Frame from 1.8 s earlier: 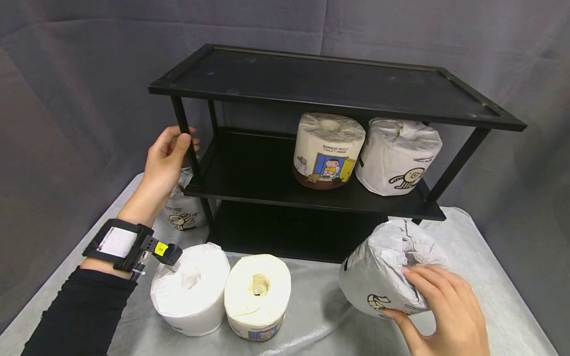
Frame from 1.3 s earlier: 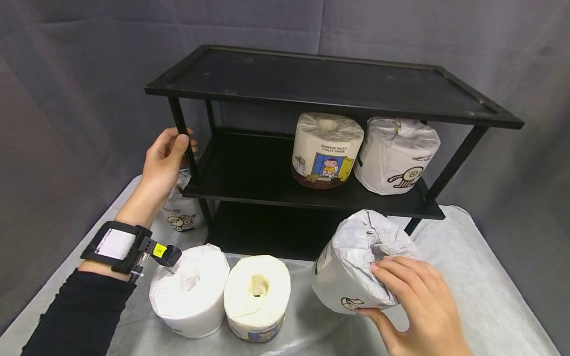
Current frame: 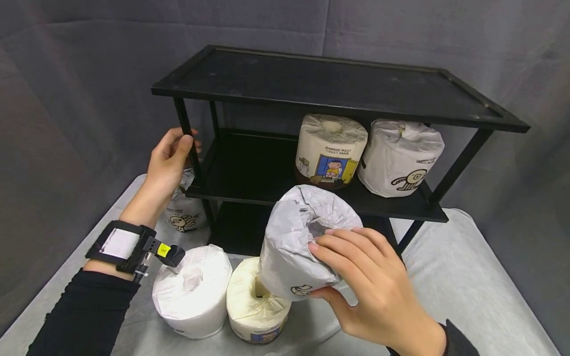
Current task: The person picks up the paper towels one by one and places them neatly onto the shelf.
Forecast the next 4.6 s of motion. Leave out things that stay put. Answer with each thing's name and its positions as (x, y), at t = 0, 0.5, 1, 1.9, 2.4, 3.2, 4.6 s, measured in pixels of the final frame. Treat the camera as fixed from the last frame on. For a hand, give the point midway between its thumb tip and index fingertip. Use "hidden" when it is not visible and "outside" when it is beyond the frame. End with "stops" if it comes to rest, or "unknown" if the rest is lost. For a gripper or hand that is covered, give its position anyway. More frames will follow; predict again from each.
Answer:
white-wrapped paper roll with cartoon bee: (305, 242) (297, 224) (286, 211) (268, 179) (260, 168) (257, 153) (253, 144)
right hand: (311, 259) (301, 236) (291, 226) (276, 183) (267, 164) (261, 154) (249, 150)

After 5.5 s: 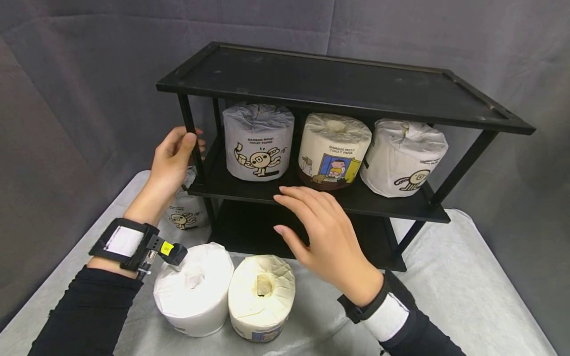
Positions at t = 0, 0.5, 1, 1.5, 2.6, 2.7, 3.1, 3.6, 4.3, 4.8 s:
cream-wrapped paper roll with colorful picture: (262, 298) (262, 298) (262, 298) (260, 298) (260, 297) (261, 297) (273, 288) (299, 274) (341, 258) (362, 249)
right hand: (278, 210) (273, 256) (267, 282) (262, 301) (269, 306) (271, 305) (283, 296) (306, 280) (344, 264) (365, 252)

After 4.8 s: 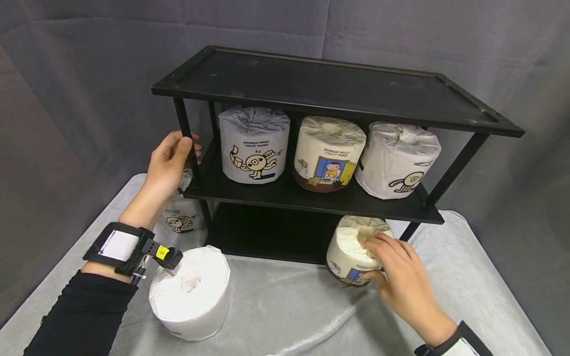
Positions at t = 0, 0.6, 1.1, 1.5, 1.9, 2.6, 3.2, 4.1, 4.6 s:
cream-wrapped paper roll with colorful picture: (358, 250) (364, 248) (364, 248) (364, 246) (362, 241) (359, 233) stops
right hand: (360, 254) (366, 250) (366, 245) (369, 241) (368, 235) (366, 226) (367, 226) (378, 227) (405, 229)

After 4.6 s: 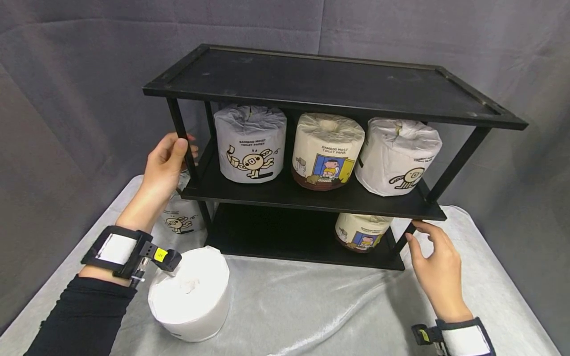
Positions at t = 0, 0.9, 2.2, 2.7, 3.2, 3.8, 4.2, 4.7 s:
left hand: (198, 142) (199, 142) (196, 165) (205, 218) (210, 270) (213, 302) (204, 306) (205, 306)

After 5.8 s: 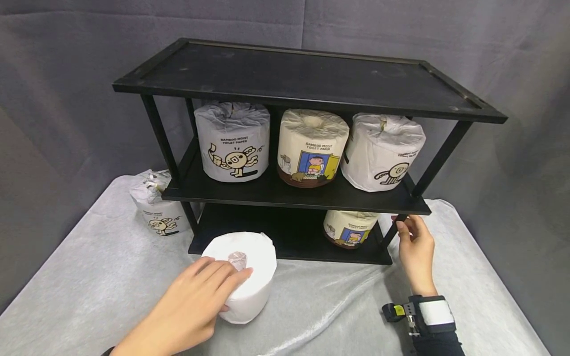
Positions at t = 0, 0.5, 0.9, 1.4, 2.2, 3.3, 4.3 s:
white-wrapped paper roll with cartoon bee: (240, 277) (265, 262) (280, 249) (286, 243) (292, 239) (298, 233) (298, 227)
left hand: (241, 281) (266, 263) (279, 248) (285, 241) (292, 236) (296, 226) (298, 215)

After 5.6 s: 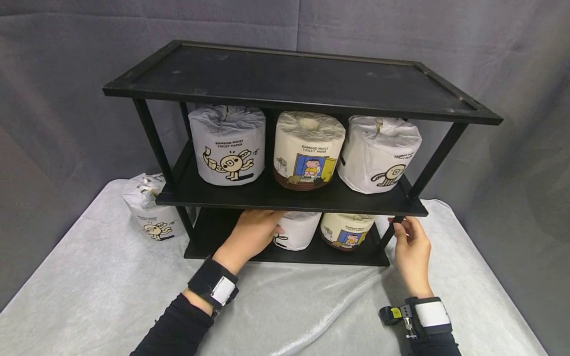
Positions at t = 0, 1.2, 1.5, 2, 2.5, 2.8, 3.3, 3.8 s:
left hand: (289, 216) (309, 215) (308, 217) (298, 223) (283, 234) (273, 244) (242, 252) (207, 239)

